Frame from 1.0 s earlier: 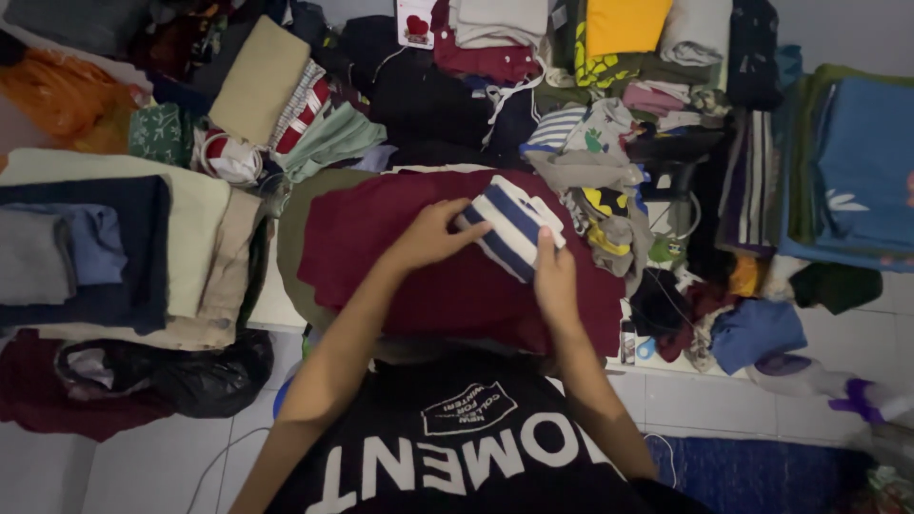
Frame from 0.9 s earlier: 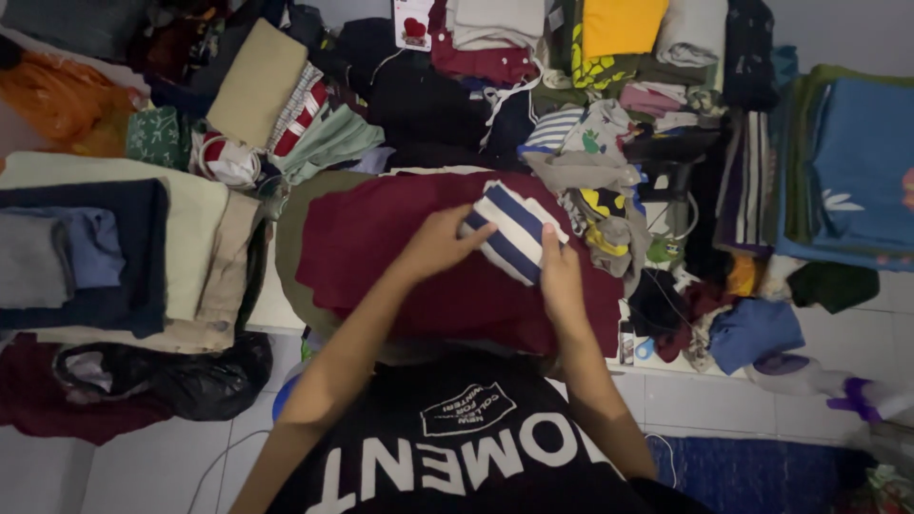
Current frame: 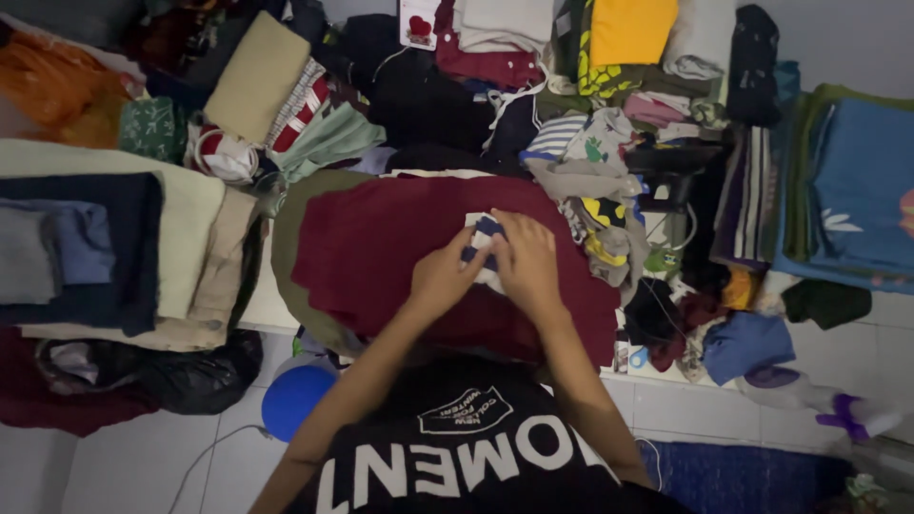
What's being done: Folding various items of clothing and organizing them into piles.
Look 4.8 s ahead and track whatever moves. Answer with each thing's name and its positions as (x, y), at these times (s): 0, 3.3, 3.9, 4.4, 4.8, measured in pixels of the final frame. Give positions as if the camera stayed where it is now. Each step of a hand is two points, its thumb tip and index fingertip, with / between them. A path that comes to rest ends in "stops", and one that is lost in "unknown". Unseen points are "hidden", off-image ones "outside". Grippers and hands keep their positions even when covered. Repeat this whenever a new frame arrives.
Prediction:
navy and white striped garment: (487, 248) (758, 46) (766, 35) (754, 40) (753, 51)
right hand: (494, 239)/(497, 212) (760, 47)/(763, 72) (733, 41)/(754, 28) (703, 50)/(714, 36) (759, 4)/(727, 20)

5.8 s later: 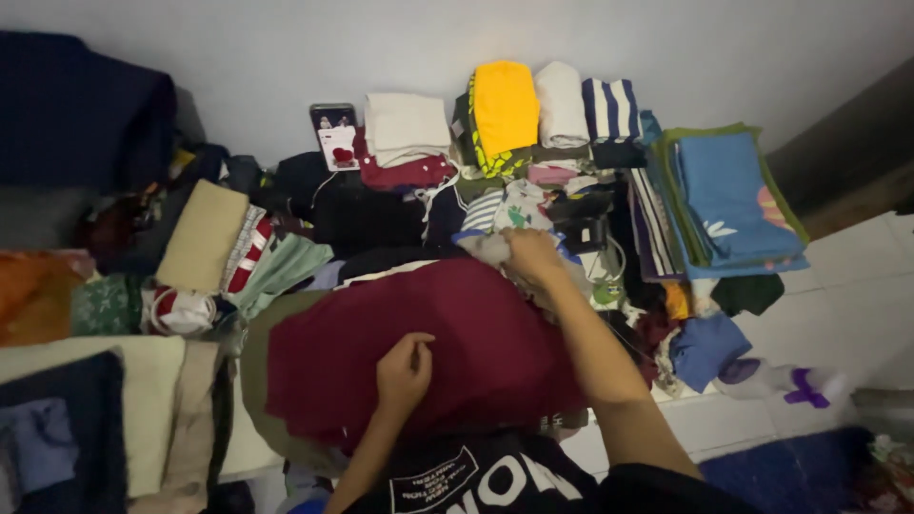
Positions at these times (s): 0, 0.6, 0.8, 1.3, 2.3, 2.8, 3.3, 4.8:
grey Batman baby shirt: (531, 274) (517, 296) (434, 321) (402, 322) (414, 252) (371, 285) (399, 302) (412, 316)
left hand: (423, 343)/(428, 336) (425, 339)/(422, 313) (418, 342)/(422, 316) (403, 329)/(389, 308) (331, 276)/(326, 278) (398, 292)/(404, 278) (299, 289)/(302, 282) (289, 348)/(272, 349)
right hand: (502, 264)/(505, 233) (525, 169)/(460, 230) (383, 254)/(366, 234) (414, 401)/(390, 363) (520, 208)/(497, 175) (398, 332)/(383, 284) (465, 338)/(440, 324) (437, 361)/(439, 344)

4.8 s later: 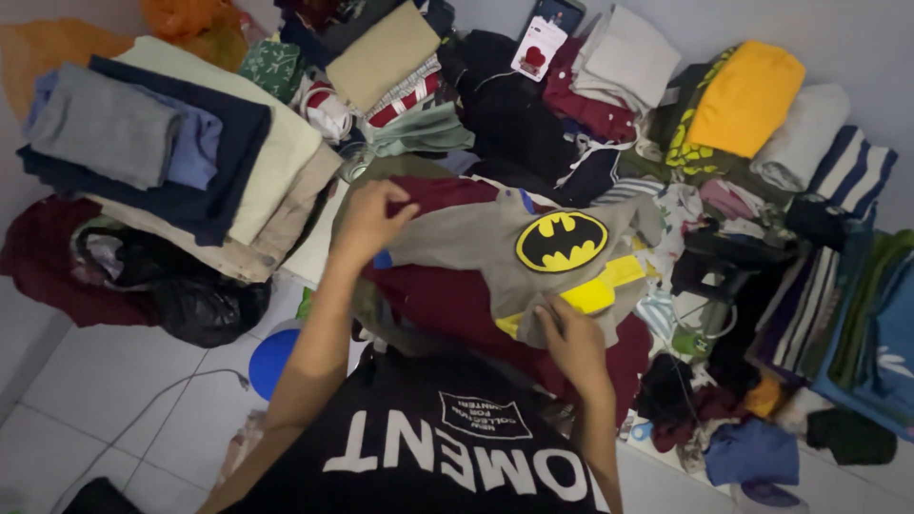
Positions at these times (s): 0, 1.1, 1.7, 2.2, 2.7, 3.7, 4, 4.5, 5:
grey Batman baby shirt: (543, 257) (563, 274) (556, 308) (550, 334) (595, 188) (508, 252) stops
left hand: (415, 212)/(400, 203) (382, 172)/(413, 156) unknown
right hand: (539, 310)/(546, 296) (841, 358)/(858, 355) unknown

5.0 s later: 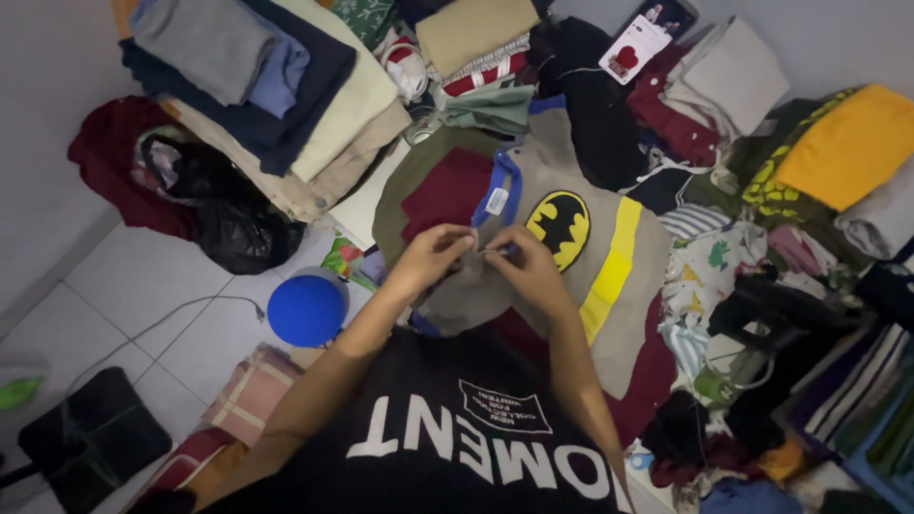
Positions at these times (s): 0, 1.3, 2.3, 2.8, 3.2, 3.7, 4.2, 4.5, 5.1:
left hand: (468, 242)/(472, 235) (486, 246)/(485, 235) (501, 257)/(493, 242) (496, 253)/(493, 244) (503, 256)/(496, 244) (504, 253)/(496, 241) (511, 240)/(498, 240) (515, 236)/(500, 238) (505, 228)/(502, 237)
right hand: (488, 258)/(491, 249) (500, 254)/(502, 249) (502, 258)/(513, 220) (501, 262)/(506, 230) (500, 261)/(506, 232) (500, 257)/(512, 227) (499, 261)/(506, 239) (503, 258)/(511, 234) (520, 249)/(520, 240)

